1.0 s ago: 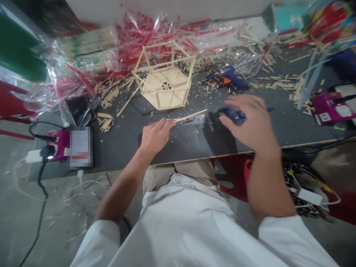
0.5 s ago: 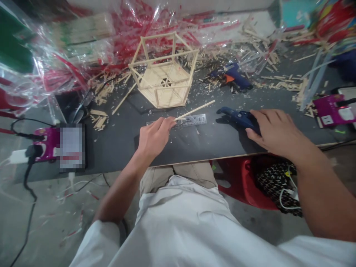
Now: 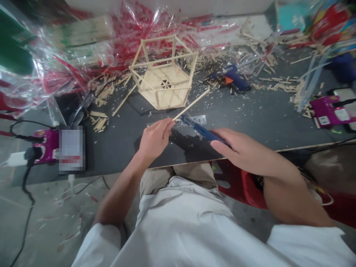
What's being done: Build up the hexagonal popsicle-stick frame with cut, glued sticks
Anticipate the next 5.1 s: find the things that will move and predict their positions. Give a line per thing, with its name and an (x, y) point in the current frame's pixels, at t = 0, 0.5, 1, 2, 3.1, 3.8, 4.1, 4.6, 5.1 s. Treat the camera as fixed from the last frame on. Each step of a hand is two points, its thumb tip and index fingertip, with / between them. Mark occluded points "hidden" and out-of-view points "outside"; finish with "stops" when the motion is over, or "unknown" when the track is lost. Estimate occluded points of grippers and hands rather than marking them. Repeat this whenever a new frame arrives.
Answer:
blue-handled cutting pliers: (205, 132) (190, 126) (187, 129) (188, 134) (189, 136) (191, 142) (229, 117) (250, 114) (255, 90)
thin wooden stick: (191, 105) (193, 109) (193, 106) (198, 106) (189, 115) (168, 113) stops
left hand: (172, 124)/(174, 122) (174, 126)/(175, 123) (173, 126)/(175, 123) (173, 127)/(176, 123) (173, 133)/(173, 136) (160, 149)/(164, 148) (152, 147)/(158, 135) (164, 133)/(167, 128) (158, 107)/(163, 107)
right hand: (210, 141)/(203, 136) (197, 135)/(196, 142) (193, 139)/(187, 135) (189, 147)/(190, 131) (188, 143)/(200, 154) (194, 148)/(208, 155) (229, 126)/(235, 133) (248, 122)/(268, 114) (224, 102)/(219, 89)

